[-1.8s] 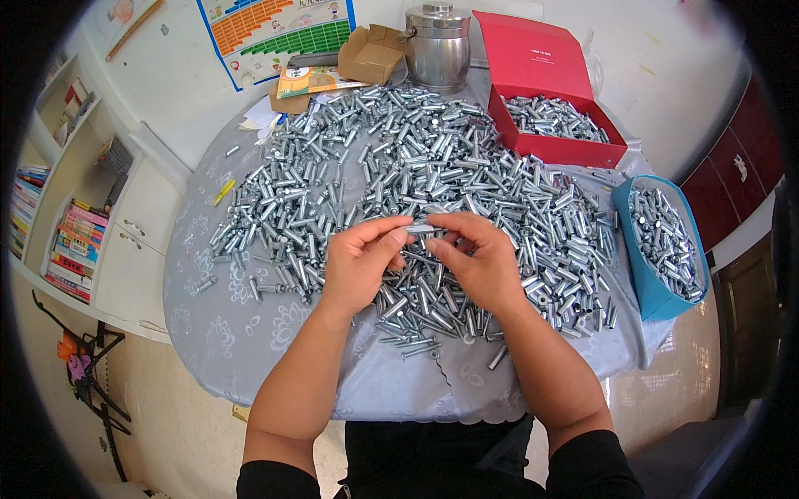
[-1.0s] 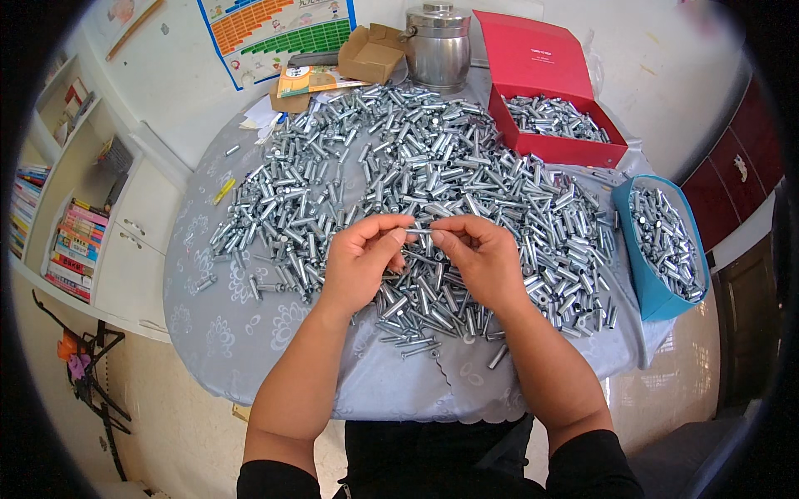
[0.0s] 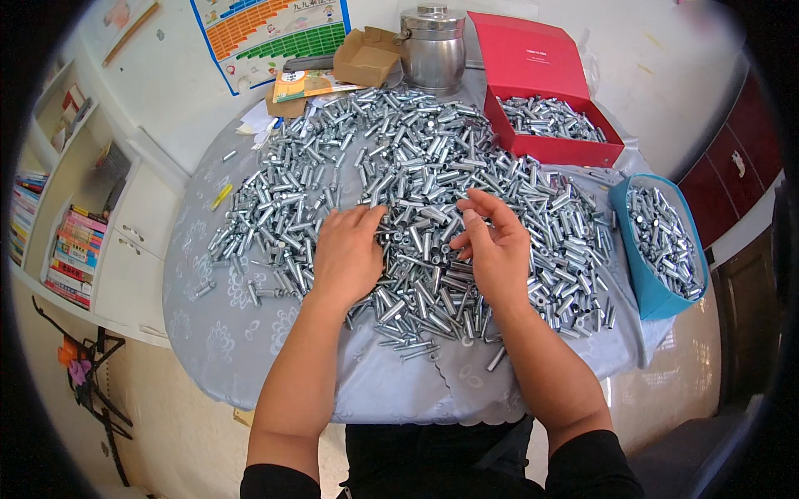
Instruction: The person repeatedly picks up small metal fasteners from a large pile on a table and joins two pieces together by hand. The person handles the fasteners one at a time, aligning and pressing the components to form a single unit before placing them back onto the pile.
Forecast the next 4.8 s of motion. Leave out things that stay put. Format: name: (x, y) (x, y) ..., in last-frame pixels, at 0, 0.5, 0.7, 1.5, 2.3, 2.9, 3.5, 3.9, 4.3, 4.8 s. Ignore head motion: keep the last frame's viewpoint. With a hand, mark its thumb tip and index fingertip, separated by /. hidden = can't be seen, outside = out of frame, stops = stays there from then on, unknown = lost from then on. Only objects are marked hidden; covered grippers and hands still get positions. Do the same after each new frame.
silver expansion bolt: hidden (376, 242) (377, 239) (400, 236) (414, 238) (420, 234) stops
left hand: (367, 240)/(383, 209) (372, 255)/(379, 230) (375, 251)/(377, 234) (406, 246)/(407, 224) (405, 245)/(414, 230) (402, 238)/(406, 230) stops
right hand: (469, 215)/(469, 193) (467, 215)/(464, 199) (466, 216)/(463, 200) (440, 231)/(435, 233) (439, 233)/(436, 247) (436, 236)/(432, 231) (442, 229)/(436, 231) (444, 227)/(436, 232) (438, 237)/(432, 229) (438, 234)/(432, 233)

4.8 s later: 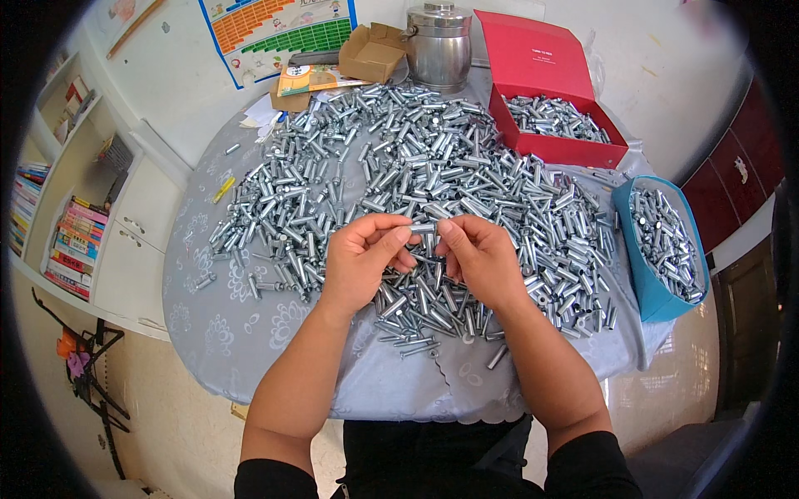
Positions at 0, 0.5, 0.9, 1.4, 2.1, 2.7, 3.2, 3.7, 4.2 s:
silver expansion bolt: (423, 228) (421, 227) (418, 225) (418, 225) (412, 220) (346, 204) hidden hidden hidden
silver expansion bolt: hidden hidden hidden hidden hidden hidden (378, 229) (375, 217) (412, 240)
left hand: (401, 230)/(408, 222) (402, 229)/(408, 222) (398, 225)/(404, 222) (395, 225)/(403, 218) (392, 225)/(394, 218) (341, 205)/(343, 198) (367, 240)/(370, 225) (376, 224)/(382, 202) (410, 248)/(416, 223)
right hand: (441, 230)/(435, 229) (443, 225)/(435, 226) (446, 231)/(444, 210) (442, 237)/(445, 217) (477, 205)/(477, 198) (470, 211)/(467, 208) (471, 212)/(468, 198) (461, 217)/(455, 210) (433, 238)/(434, 236)

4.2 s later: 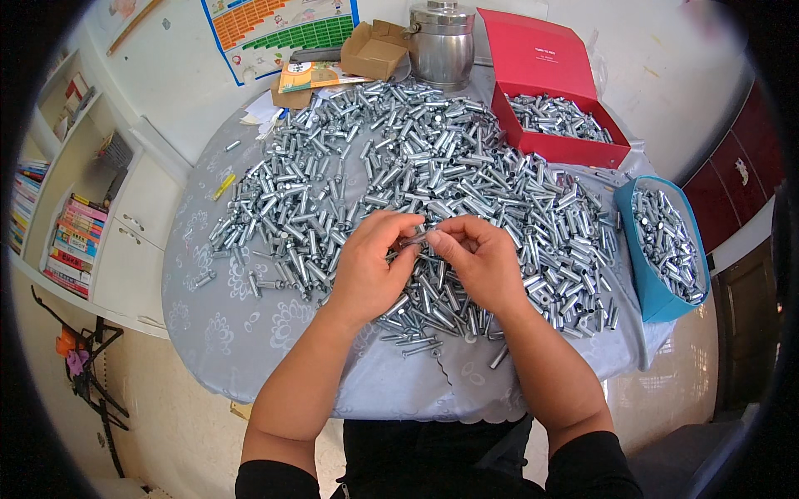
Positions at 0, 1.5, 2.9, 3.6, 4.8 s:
silver expansion bolt: (416, 238) (427, 226) stops
left hand: (413, 246)/(419, 220) (407, 225)/(415, 236) (405, 222)/(414, 235) (404, 222)/(413, 232) (408, 233)/(410, 217)

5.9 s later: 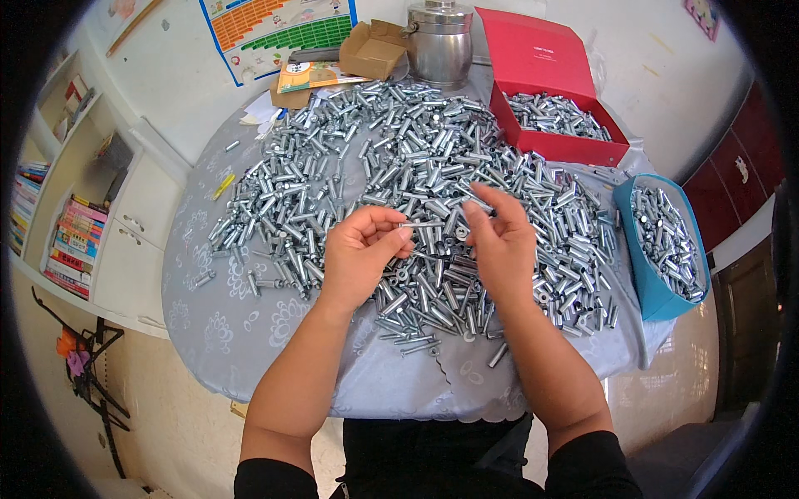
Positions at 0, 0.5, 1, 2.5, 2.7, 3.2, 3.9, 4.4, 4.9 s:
left hand: (404, 230)/(403, 219) (352, 206)/(353, 193) (379, 231)/(379, 212) (406, 228)/(410, 226) stops
right hand: (467, 211)/(472, 194) (482, 204)/(480, 194) (474, 207)/(472, 197) (443, 224)/(435, 213) (443, 231)/(437, 221) (442, 226)/(434, 220) (444, 226)/(436, 219) (442, 226)/(437, 221) (441, 230)/(436, 227)

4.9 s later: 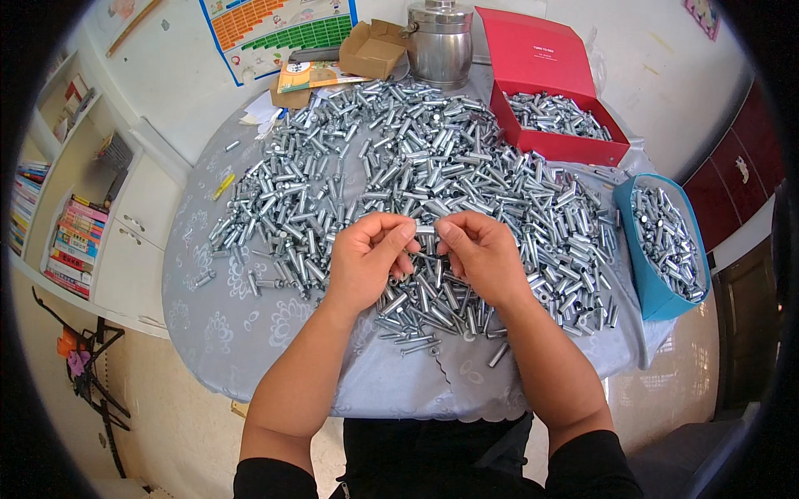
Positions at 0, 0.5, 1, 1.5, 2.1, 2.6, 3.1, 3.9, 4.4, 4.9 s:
silver expansion bolt: hidden hidden hidden hidden hidden hidden hidden (359, 247) (392, 213) (415, 223)
left hand: (407, 228)/(412, 225) (406, 226)/(412, 224) (404, 224)/(409, 218) (401, 225)/(408, 218) (409, 230)/(410, 223) (401, 225)/(406, 222) (407, 231)/(412, 223) (361, 258)/(364, 230) (382, 224)/(389, 203) (401, 228)/(408, 211)
right hand: (441, 229)/(436, 227) (442, 228)/(435, 225) (448, 222)/(441, 212) (448, 228)/(449, 215) (436, 234)/(435, 226) (443, 227)/(443, 224) (440, 229)/(436, 220) (477, 208)/(477, 184) (472, 209)/(468, 192) (447, 221)/(441, 232)

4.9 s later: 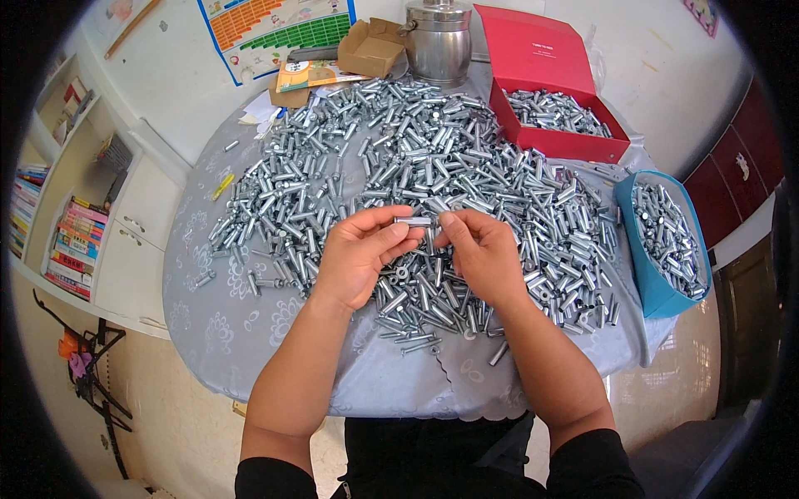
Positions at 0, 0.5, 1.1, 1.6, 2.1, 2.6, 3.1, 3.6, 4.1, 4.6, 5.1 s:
silver expansion bolt: (415, 221) (420, 223) (423, 224) (421, 222) (421, 223) (417, 218) (422, 225) (420, 219) (351, 206) hidden hidden
silver expansion bolt: hidden hidden hidden hidden hidden hidden hidden hidden hidden (356, 235) (416, 236)
left hand: (401, 226)/(408, 209) (403, 227)/(408, 215) (403, 226)/(409, 215) (401, 225)/(407, 215) (403, 226)/(410, 216) (393, 220)/(401, 210) (404, 227)/(413, 215) (393, 221)/(402, 213) (344, 199)/(350, 194) (353, 239)/(353, 227) (418, 246)/(416, 229)
right hand: (447, 218)/(441, 230) (442, 226)/(436, 220) (441, 225)/(437, 219) (441, 224)/(436, 216) (434, 234)/(433, 217) (450, 219)/(456, 196) (437, 230)/(436, 226) (452, 215)/(453, 201) (496, 197)/(495, 182) (477, 202)/(472, 192) (439, 223)/(436, 238)

